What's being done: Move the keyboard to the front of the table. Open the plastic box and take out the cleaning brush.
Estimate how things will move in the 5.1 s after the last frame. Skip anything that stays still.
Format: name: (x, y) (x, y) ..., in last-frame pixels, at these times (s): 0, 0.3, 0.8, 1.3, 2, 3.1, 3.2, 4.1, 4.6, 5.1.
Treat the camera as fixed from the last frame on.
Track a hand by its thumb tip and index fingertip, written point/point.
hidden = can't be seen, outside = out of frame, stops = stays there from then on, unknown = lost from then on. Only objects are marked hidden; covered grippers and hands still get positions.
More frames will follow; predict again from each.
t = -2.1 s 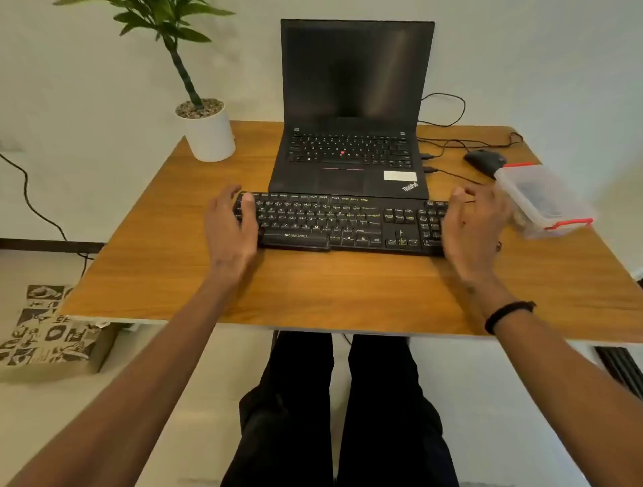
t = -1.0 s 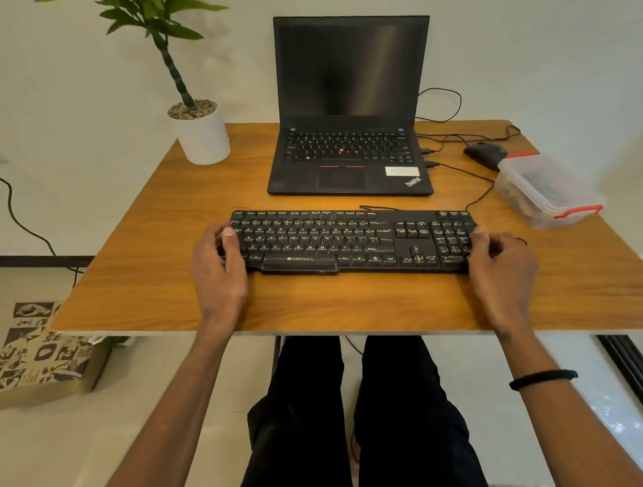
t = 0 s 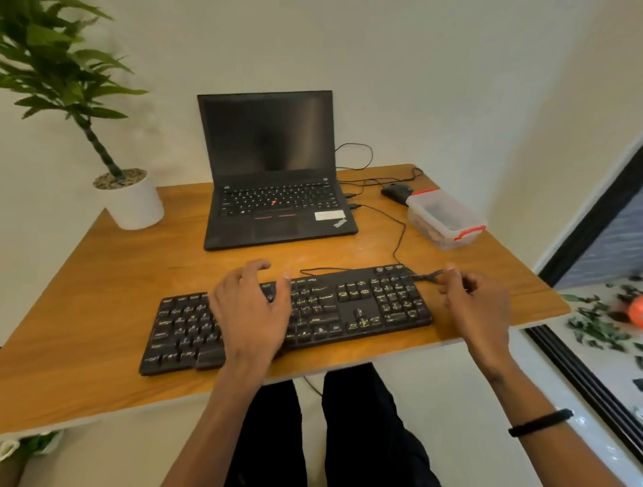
clear plastic box with red latches: (443, 223) (443, 223) (450, 224) (474, 261) (475, 268) (476, 263) stops
clear plastic lid: (446, 213) (446, 213) (451, 216) (473, 255) (473, 260) (439, 201) (440, 207) (431, 217) stops
black cleaning brush: hidden hidden (471, 260) (471, 260) (471, 260) (471, 260) (471, 260) (471, 260) (465, 252) (431, 208)
left hand: (286, 271)/(272, 264) (394, 218)/(388, 215) (428, 183)/(424, 196) (460, 217)/(445, 228) (451, 215)/(442, 232) (413, 183)/(413, 204) (416, 191)/(416, 204) (444, 224)/(443, 227) (445, 237)/(443, 231) (413, 202)/(409, 204)
right hand: (451, 263)/(439, 287) (477, 225)/(474, 236) (477, 224)/(472, 236) (508, 272)/(499, 284) (532, 279)/(541, 277) (484, 200)/(477, 194) (480, 202)/(472, 205) (464, 241)/(480, 241) (453, 258)/(474, 242) (415, 222)/(434, 192)

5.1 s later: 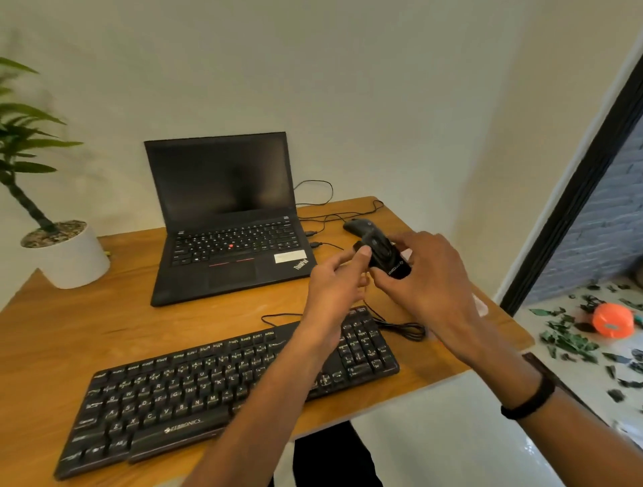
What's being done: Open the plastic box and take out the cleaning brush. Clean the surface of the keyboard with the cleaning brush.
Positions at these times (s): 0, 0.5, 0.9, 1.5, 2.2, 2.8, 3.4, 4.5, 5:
black cleaning brush: (383, 252) (258, 364) (258, 395) (270, 395) (287, 397) (374, 320) (372, 294) (363, 284) (350, 290)
left hand: (364, 247)/(362, 247) (239, 354)/(242, 338) (239, 395)/(239, 367) (251, 394)/(252, 365) (270, 397)/(275, 374) (327, 397)/(292, 311) (324, 404)/(290, 314) stops
right hand: (368, 267)/(385, 235) (255, 378)/(264, 332) (260, 405)/(272, 366) (270, 392)/(280, 363) (279, 388)/(282, 377) (365, 323)/(377, 297) (359, 298)/(373, 266) (352, 289)/(363, 261) (341, 293)/(353, 263)

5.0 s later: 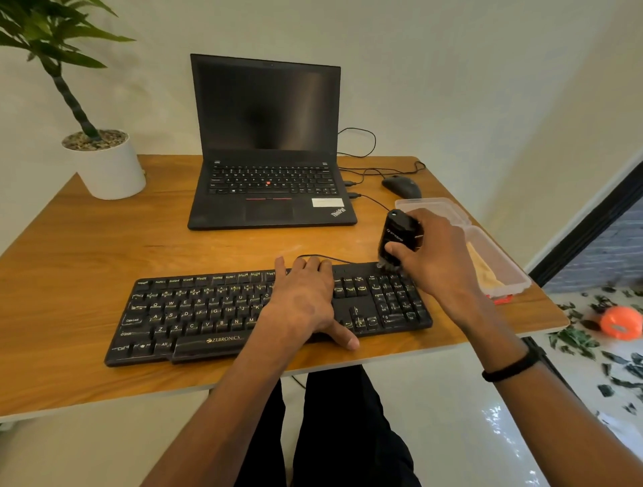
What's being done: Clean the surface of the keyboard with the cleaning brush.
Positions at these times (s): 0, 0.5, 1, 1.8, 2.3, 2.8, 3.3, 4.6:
black cleaning brush: (398, 240) (395, 241) (416, 244) (407, 251) (415, 248) (410, 265) (400, 282) (421, 293)
right hand: (389, 241)/(404, 214) (386, 245)/(399, 214) (417, 257)/(407, 219) (410, 257)/(397, 220) (413, 254)/(411, 211) (401, 268)/(415, 225) (402, 284)/(398, 250) (435, 294)/(417, 269)

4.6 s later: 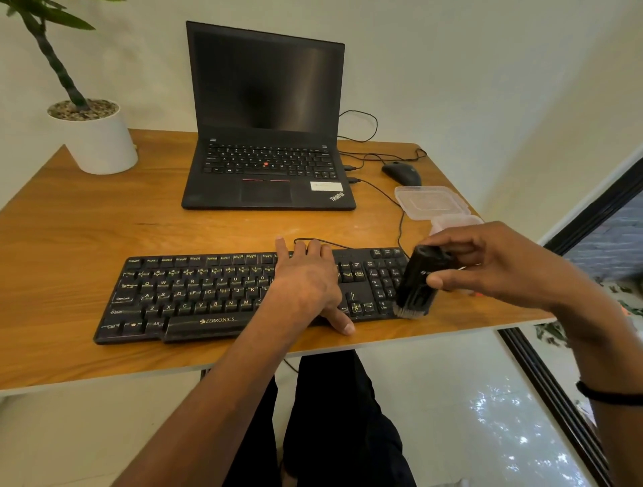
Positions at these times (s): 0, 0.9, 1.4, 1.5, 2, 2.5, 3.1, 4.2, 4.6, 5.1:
black cleaning brush: (420, 280) (425, 252) (423, 266) (417, 240) (397, 252) (381, 244) (392, 231) (355, 248) (368, 238) (351, 233)
left hand: (352, 329)/(324, 248) (352, 329)/(324, 248) (351, 330)/(322, 250) (352, 330)/(322, 249) (352, 329)/(323, 249) (352, 328)/(324, 248) (353, 327)/(325, 245) (326, 331)/(295, 250) (327, 329)/(297, 248) (327, 320)/(292, 224)
right hand: (434, 281)/(417, 255) (420, 243)/(428, 225) (417, 247)/(425, 243) (413, 232)/(421, 224) (391, 235)/(401, 229) (376, 230)/(388, 223) (389, 225)/(402, 213) (348, 238)/(364, 230) (355, 234)/(371, 221) (347, 225)/(360, 212)

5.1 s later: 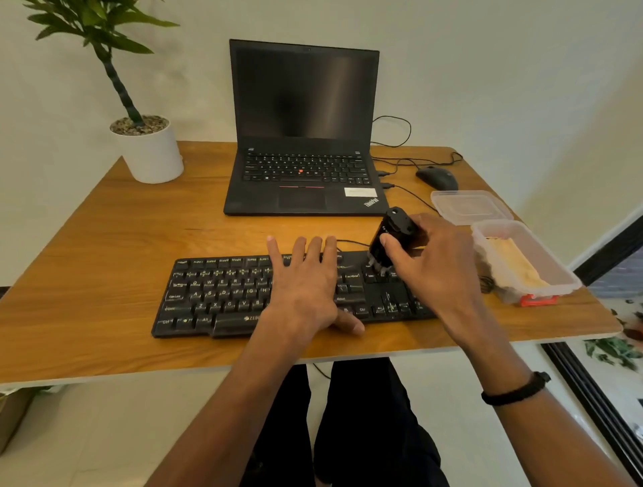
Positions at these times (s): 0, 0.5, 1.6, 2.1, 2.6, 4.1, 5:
black cleaning brush: (390, 239) (379, 246) (410, 261) (430, 256) (380, 242) (357, 233) (345, 264)
left hand: (364, 326)/(329, 230) (350, 317)/(349, 304) (372, 310)/(361, 307) (370, 309)/(360, 308) (371, 309)/(361, 306) (343, 308)/(299, 251) (344, 309)/(294, 245)
right hand: (386, 231)/(399, 218) (377, 234)/(388, 228) (402, 261)/(415, 246) (422, 254)/(435, 245) (373, 237)/(386, 228) (358, 234)/(360, 208) (345, 267)/(342, 246)

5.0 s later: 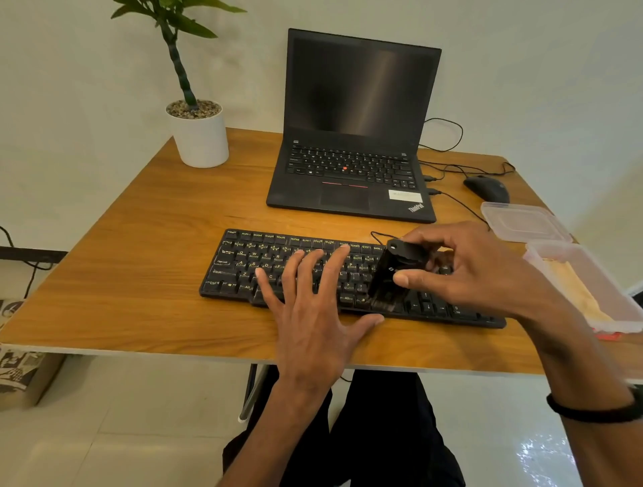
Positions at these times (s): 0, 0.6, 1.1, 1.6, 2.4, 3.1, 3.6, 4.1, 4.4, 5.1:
black cleaning brush: (395, 272) (403, 257) (385, 275) (390, 270) (395, 229) (378, 219) (355, 232) (358, 264) (373, 232) (365, 223)
left hand: (386, 319)/(341, 246) (387, 319)/(340, 245) (387, 319)/(340, 244) (384, 318)/(344, 259) (386, 318)/(340, 250) (387, 320)/(331, 235) (388, 322)/(323, 231) (387, 315)/(318, 231) (388, 317)/(318, 231) (368, 323)/(296, 237)
right hand: (396, 276)/(393, 252) (400, 258)/(401, 231) (381, 272)/(387, 253) (394, 284)/(386, 256) (394, 232)/(396, 205) (371, 218)/(380, 198) (352, 233)/(355, 210) (362, 256)/(363, 243) (369, 240)/(379, 215) (366, 226)/(370, 200)

